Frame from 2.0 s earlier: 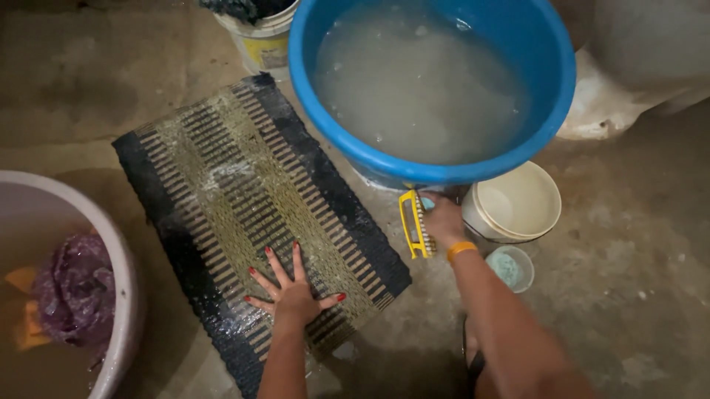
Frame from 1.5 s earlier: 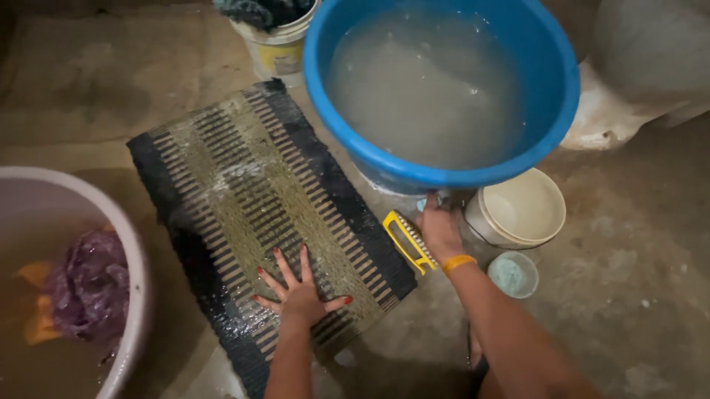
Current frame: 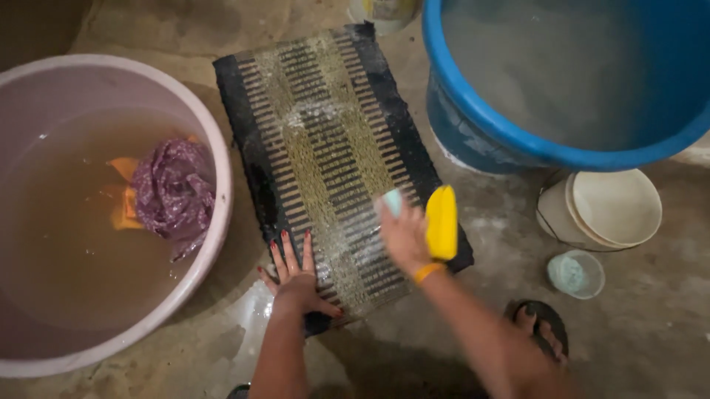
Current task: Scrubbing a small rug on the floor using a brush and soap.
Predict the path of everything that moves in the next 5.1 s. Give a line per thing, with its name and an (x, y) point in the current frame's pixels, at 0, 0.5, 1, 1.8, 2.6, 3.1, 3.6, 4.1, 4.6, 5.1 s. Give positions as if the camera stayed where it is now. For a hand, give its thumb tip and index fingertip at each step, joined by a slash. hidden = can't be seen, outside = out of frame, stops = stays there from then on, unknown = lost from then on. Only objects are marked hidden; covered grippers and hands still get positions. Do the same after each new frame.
light blue soap bar: (393, 206) (333, 246) (428, 210) (432, 225) (387, 261) (358, 301) (361, 284) (414, 189) (272, 251) (405, 162)
left hand: (337, 320)/(303, 234) (337, 321)/(302, 235) (335, 320)/(303, 232) (334, 323)/(301, 235) (338, 279)/(303, 236) (338, 282)/(302, 232) (332, 325)/(300, 233) (334, 325)/(302, 234) (301, 259)/(240, 247) (339, 281)/(274, 232)
right hand: (383, 227)/(375, 202) (329, 263)/(321, 234) (413, 225)/(413, 201) (425, 238)/(423, 214) (393, 282)/(378, 271) (374, 317)/(357, 317) (370, 302)/(349, 285) (407, 206)/(399, 183) (285, 274)/(268, 265) (395, 174)/(392, 152)

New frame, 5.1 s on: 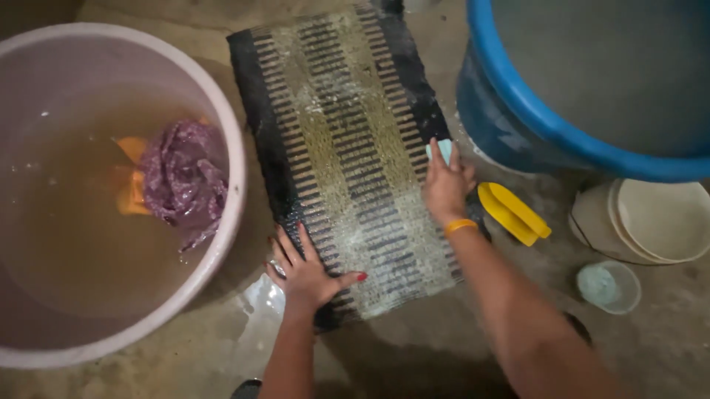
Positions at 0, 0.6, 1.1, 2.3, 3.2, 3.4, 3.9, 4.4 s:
yellow scrub brush: (513, 214) (513, 214) (513, 214) (329, 236) (448, 205) (377, 217) (364, 219) (414, 209)
light blue soap bar: (440, 155) (344, 141) (429, 199) (510, 225) stops
left hand: (362, 277)/(294, 223) (362, 286)/(296, 224) (361, 286)/(294, 223) (346, 310)/(295, 224) (346, 310)/(296, 221) (346, 311)/(296, 222) (368, 238)/(309, 207) (400, 218)/(401, 196)
right hand: (424, 166)/(422, 143) (332, 151)/(338, 143) (419, 220)/(417, 187) (332, 238)/(348, 199) (425, 190)/(444, 162) (378, 197)/(397, 170) (405, 234)/(452, 199) (403, 249)/(455, 200)

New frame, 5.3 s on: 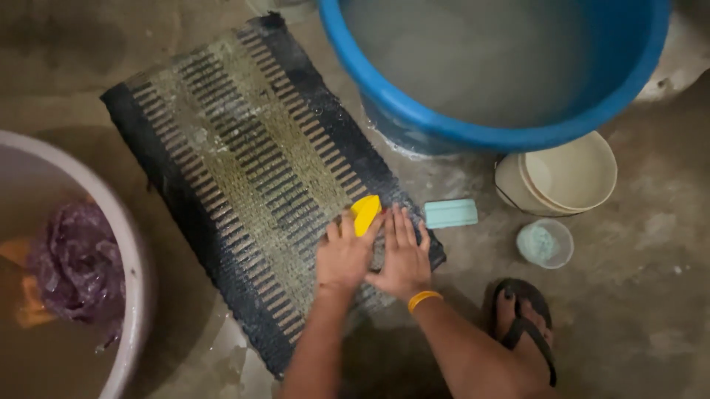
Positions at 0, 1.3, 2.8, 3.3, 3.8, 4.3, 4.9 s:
yellow scrub brush: (359, 222) (285, 223) (312, 260) (309, 264) (312, 263) (306, 305) (282, 287)
left hand: (364, 239)/(377, 210) (295, 239)/(293, 219) (333, 294)/(324, 260) (332, 336)/(236, 308) (336, 346)/(242, 306) (331, 336)/(242, 304) (332, 337)/(243, 305)
right hand: (364, 274)/(390, 208) (354, 270)/(395, 208) (359, 269)/(388, 209) (361, 269)/(376, 217) (310, 289)/(281, 302) (303, 327)/(278, 306) (280, 291)/(262, 254)

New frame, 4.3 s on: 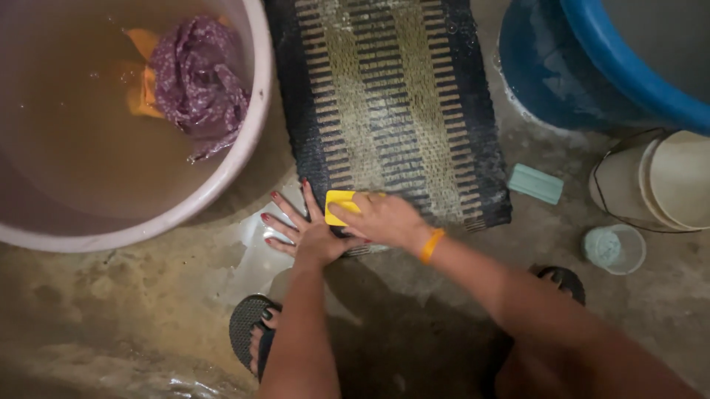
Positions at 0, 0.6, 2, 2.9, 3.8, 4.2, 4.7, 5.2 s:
yellow scrub brush: (357, 208) (344, 181) (342, 178) (390, 109) (432, 123) (354, 178) (407, 144) (427, 152)
right hand: (349, 226)/(334, 197) (342, 183)/(340, 141) (334, 194)/(333, 183) (378, 128)/(388, 121) (414, 138)/(417, 111) (348, 198)/(341, 176) (390, 167)/(396, 141) (410, 173)/(408, 152)

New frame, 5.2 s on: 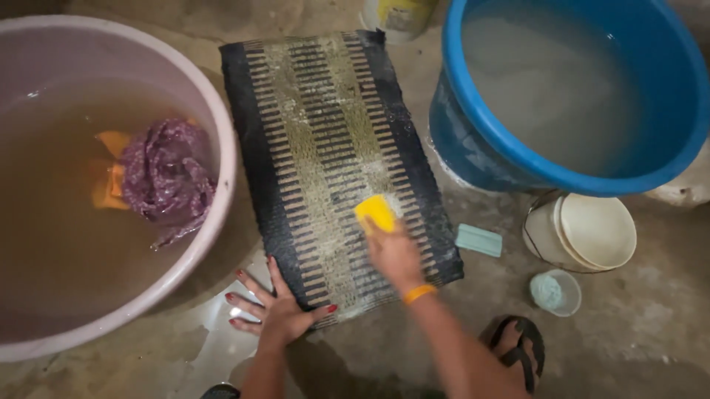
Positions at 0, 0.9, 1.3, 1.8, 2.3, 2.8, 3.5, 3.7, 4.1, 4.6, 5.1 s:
yellow scrub brush: (379, 222) (423, 230) (325, 282) (358, 262) (380, 254) (344, 268) (318, 282) (352, 234) (313, 280) (343, 230) (357, 212)
right hand: (367, 241)/(362, 223) (407, 242)/(411, 222) (320, 308)/(309, 288) (348, 283)/(342, 264) (371, 273)/(367, 251) (344, 290)/(344, 273) (317, 306)/(306, 291) (343, 258)/(362, 248) (317, 304)/(302, 289) (337, 250)/(330, 233) (347, 233)/(343, 215)

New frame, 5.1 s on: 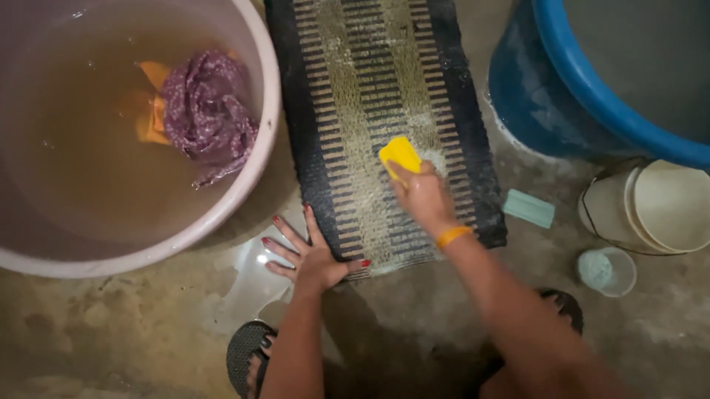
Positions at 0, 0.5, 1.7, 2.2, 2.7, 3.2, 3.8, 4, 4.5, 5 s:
yellow scrub brush: (403, 164) (377, 181) (359, 231) (380, 223) (423, 217) (425, 233) (356, 234) (462, 163) (334, 217) (352, 221)
left hand: (369, 266)/(302, 207) (367, 264)/(301, 207) (359, 259)/(300, 208) (365, 267)/(300, 210) (366, 267)/(300, 209) (365, 268)/(299, 210) (361, 265)/(299, 211) (365, 270)/(300, 211) (353, 263)/(296, 209) (359, 268)/(298, 211)
right hand: (390, 186)/(386, 167) (369, 203)/(371, 185) (356, 250)/(351, 235) (375, 245)/(372, 223) (410, 238)/(409, 214) (414, 256)/(414, 235) (364, 252)/(356, 236) (446, 185)/(447, 172) (338, 233)/(336, 216) (360, 240)/(346, 227)

